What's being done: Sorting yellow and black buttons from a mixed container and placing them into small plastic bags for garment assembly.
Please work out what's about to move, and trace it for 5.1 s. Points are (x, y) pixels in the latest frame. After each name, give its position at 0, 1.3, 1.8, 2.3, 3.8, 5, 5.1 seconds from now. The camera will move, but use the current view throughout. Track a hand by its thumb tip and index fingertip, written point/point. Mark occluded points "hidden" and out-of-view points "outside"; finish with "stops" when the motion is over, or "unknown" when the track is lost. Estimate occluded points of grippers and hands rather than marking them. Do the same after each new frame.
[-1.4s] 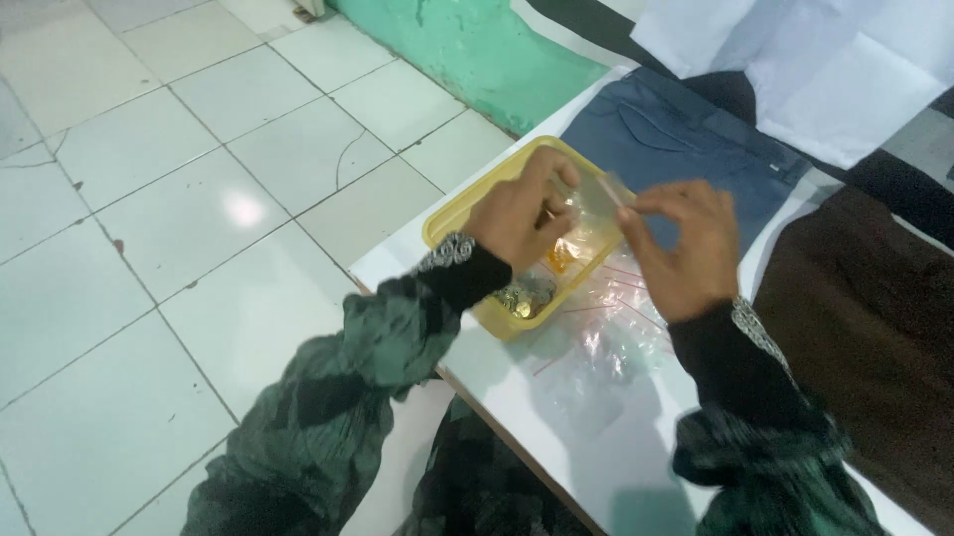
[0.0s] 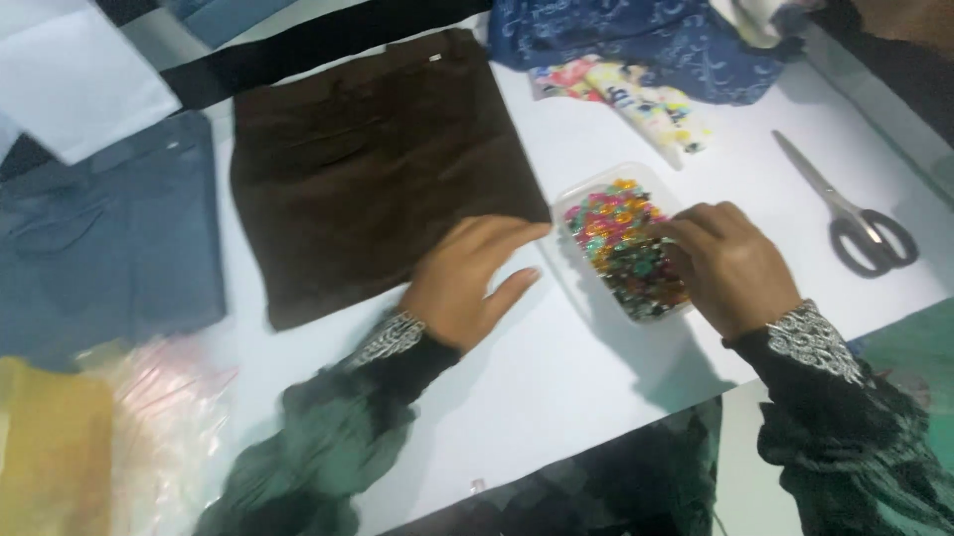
left hand: (531, 270)/(544, 230) (657, 229)/(637, 217) (580, 263)/(587, 248) (411, 351)/(415, 327) (642, 238)/(650, 222) (625, 268)/(623, 266) (625, 270)/(615, 269)
right hand: (664, 250)/(651, 229) (669, 250)/(657, 246) (619, 276)/(602, 263) (441, 357)/(428, 350) (638, 254)/(628, 249) (656, 273)/(647, 264) (650, 283)/(642, 269)

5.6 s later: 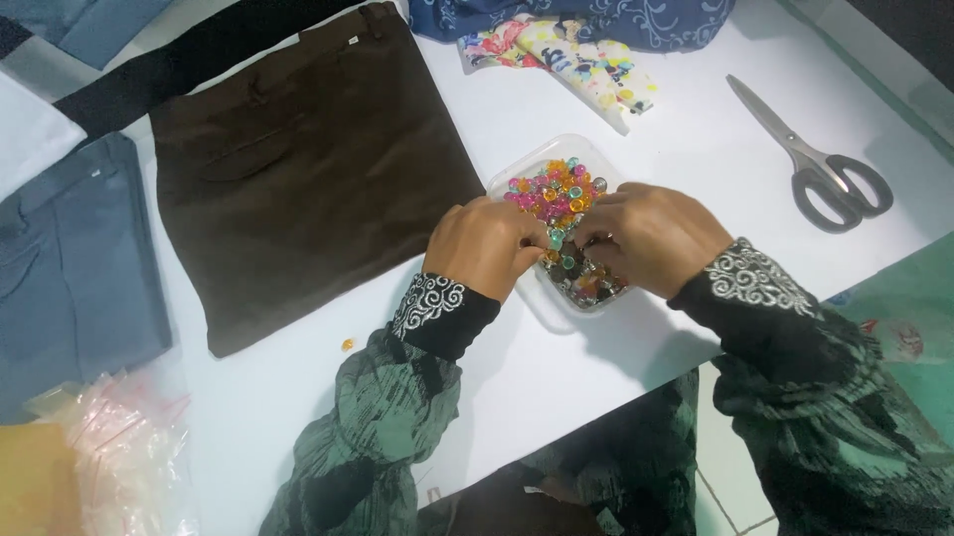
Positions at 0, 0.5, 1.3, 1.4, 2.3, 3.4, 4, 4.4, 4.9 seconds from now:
left hand: (538, 249)/(540, 245) (544, 259)/(545, 254) (330, 343)/(338, 336) (340, 350)/(344, 340) (339, 350)/(334, 325) (586, 245)/(596, 230) (554, 213)/(571, 196) (549, 220)/(567, 193) (550, 216)/(567, 183)
right hand: (594, 257)/(585, 242) (580, 277)/(571, 272) (384, 336)/(377, 334) (378, 340)/(368, 335) (371, 327)/(349, 321) (619, 235)/(609, 224) (602, 233)/(594, 221) (586, 253)/(580, 239) (579, 290)/(572, 269)

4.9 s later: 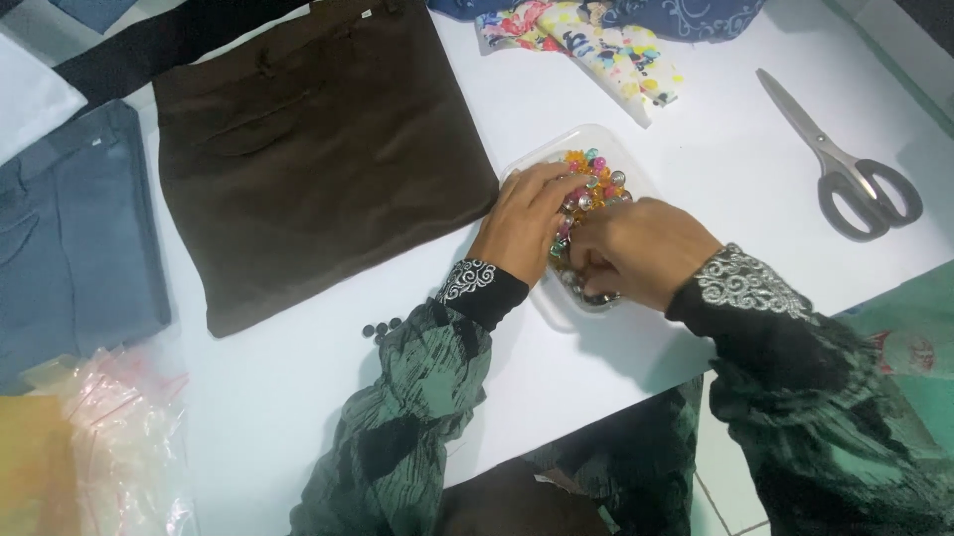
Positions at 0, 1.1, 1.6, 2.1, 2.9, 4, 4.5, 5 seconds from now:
left hand: (561, 210)/(580, 176) (531, 234)/(554, 141) (530, 220)/(551, 136) (531, 219)/(552, 140) (561, 216)/(574, 167) (563, 171)/(564, 148) (547, 182)/(547, 156) (535, 179)/(537, 157)
right hand: (587, 288)/(581, 266) (626, 192)/(602, 200) (617, 228)/(577, 220) (604, 189)/(594, 183) (607, 196)/(586, 185) (579, 183)/(571, 160) (592, 153)/(595, 150) (585, 174)/(585, 160)

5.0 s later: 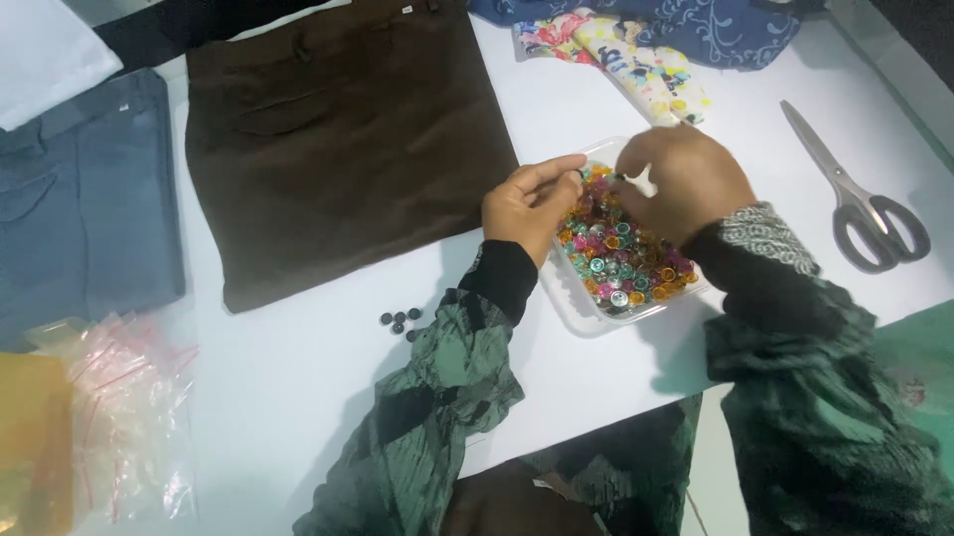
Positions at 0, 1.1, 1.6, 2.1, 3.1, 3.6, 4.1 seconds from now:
left hand: (574, 181)/(578, 160) (390, 241)/(416, 208) (375, 309)/(393, 272) (417, 344)/(396, 271) (618, 341)/(626, 305) (615, 336)/(614, 291) (610, 310)/(618, 300)
right hand: (622, 181)/(623, 167) (595, 196)/(580, 187) (417, 314)/(398, 303) (437, 314)/(421, 306) (640, 200)/(597, 201) (637, 211)/(601, 203) (661, 190)/(618, 181)

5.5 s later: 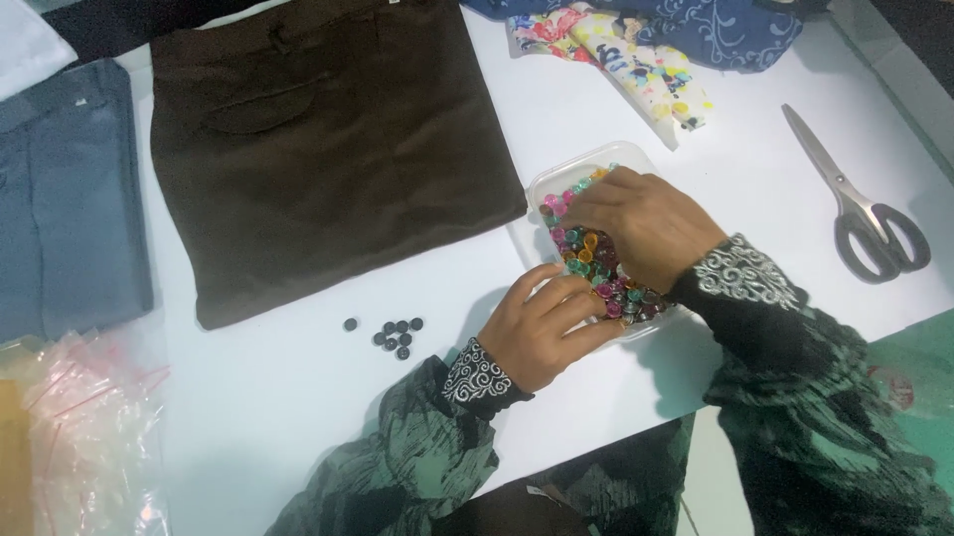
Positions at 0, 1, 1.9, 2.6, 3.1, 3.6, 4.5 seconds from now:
left hand: (604, 329)/(616, 328) (604, 314)/(618, 322) (606, 326)/(617, 326) (602, 305)/(619, 317) (609, 321)/(620, 316) (607, 325)/(617, 327) (606, 315)/(622, 320)
right hand: (607, 226)/(568, 224) (635, 214)/(576, 197) (587, 212)/(571, 205) (637, 254)/(595, 248) (664, 185)/(637, 183) (626, 219)/(604, 211) (644, 225)/(624, 220)

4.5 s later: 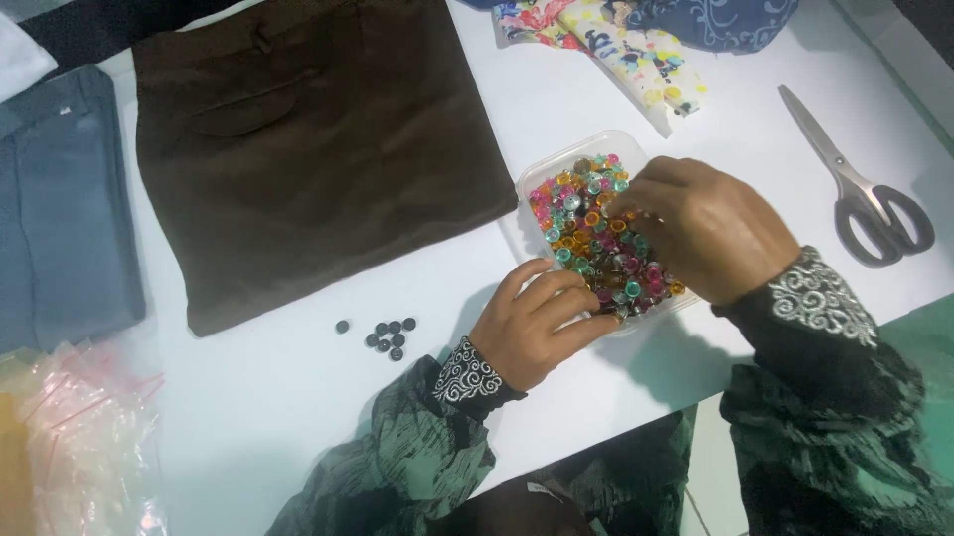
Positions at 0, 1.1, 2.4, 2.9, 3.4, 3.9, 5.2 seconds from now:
black button: hidden hidden hidden hidden hidden (621, 188) (696, 217)
left hand: (598, 311)/(614, 316) (599, 321)/(610, 323) (596, 320)/(610, 322) (598, 321)/(611, 322) (597, 321)/(612, 322) (601, 308)/(618, 311) (577, 236)/(571, 243)
right hand: (634, 218)/(614, 213) (580, 234)/(576, 212) (588, 206)/(587, 192) (595, 205)/(597, 191) (586, 222)/(582, 198) (623, 193)/(622, 181) (694, 233)/(690, 210)

